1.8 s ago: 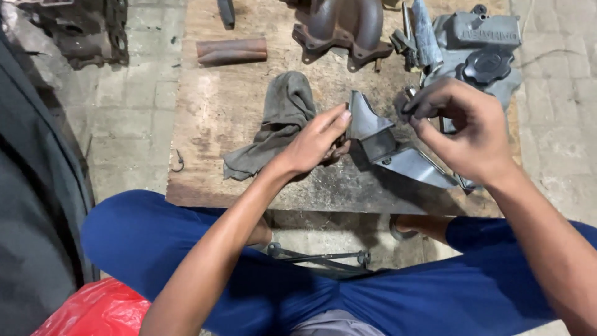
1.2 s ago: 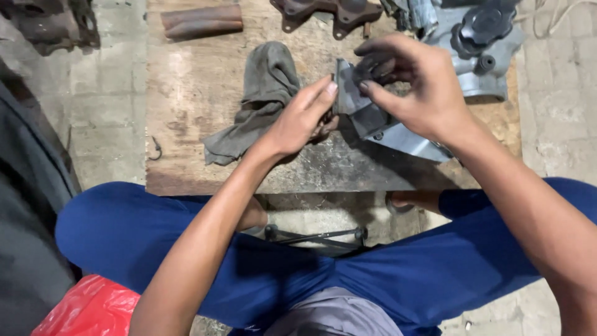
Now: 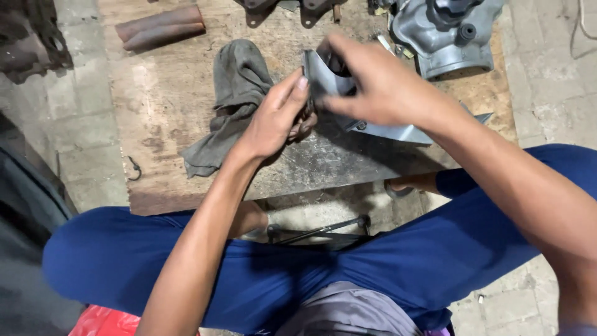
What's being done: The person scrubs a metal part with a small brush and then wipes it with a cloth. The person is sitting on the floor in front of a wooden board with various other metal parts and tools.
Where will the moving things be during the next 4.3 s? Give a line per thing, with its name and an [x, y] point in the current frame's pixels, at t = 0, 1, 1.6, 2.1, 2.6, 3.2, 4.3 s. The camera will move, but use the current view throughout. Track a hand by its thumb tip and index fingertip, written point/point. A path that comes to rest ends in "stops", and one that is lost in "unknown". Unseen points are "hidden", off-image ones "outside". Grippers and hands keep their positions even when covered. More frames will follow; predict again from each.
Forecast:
small dark abrasive pad: [326, 86] [327, 78] [325, 78] [323, 85] [322, 62] [323, 87] [321, 62]
left hand: [305, 85]/[321, 61] [307, 83]/[329, 88] [308, 85]/[327, 95] [308, 87]/[332, 68] [310, 89]/[334, 77] [310, 89]/[329, 87] [315, 92]/[325, 71]
right hand: [330, 102]/[325, 59] [325, 89]/[331, 41] [324, 91]/[315, 28] [329, 101]/[314, 54] [317, 78]/[320, 67] [333, 109]/[323, 33] [318, 73]/[324, 65]

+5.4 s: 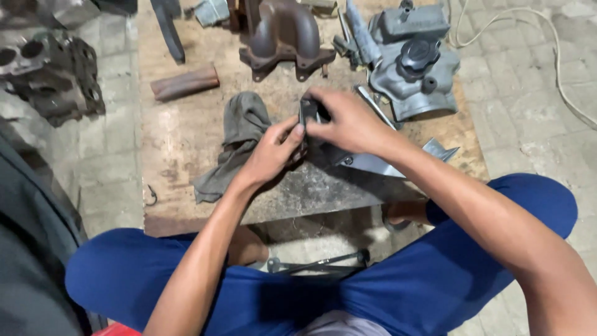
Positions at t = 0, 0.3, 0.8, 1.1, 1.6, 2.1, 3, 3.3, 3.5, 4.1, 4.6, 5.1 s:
small dark abrasive pad: [312, 110] [311, 113] [314, 114] [313, 133] [311, 115] [313, 110] [311, 113] [311, 113] [311, 130] [309, 115] [312, 93] [328, 123]
left hand: [302, 125]/[315, 127] [303, 126]/[317, 125] [305, 127]/[318, 125] [306, 126]/[317, 130] [303, 125]/[313, 131] [303, 132]/[314, 123] [306, 132]/[317, 128] [305, 131]/[315, 129] [305, 132]/[315, 129] [304, 140]/[319, 123] [306, 130]/[316, 133] [306, 132]/[315, 134]
right hand: [304, 127]/[308, 100] [305, 125]/[315, 110] [312, 129]/[311, 115] [313, 152]/[311, 104] [301, 133]/[314, 118] [304, 126]/[318, 116] [306, 125]/[319, 116] [303, 135]/[313, 113] [312, 151]/[312, 113] [299, 129]/[312, 119] [305, 101]/[309, 99] [331, 131]/[323, 117]

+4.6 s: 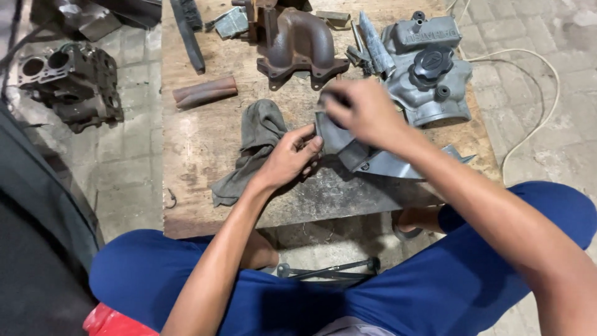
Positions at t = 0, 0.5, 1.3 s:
small dark abrasive pad: [328, 98] [344, 128] [336, 132]
right hand: [321, 105]/[324, 104] [347, 136]/[339, 122] [333, 137]/[339, 129]

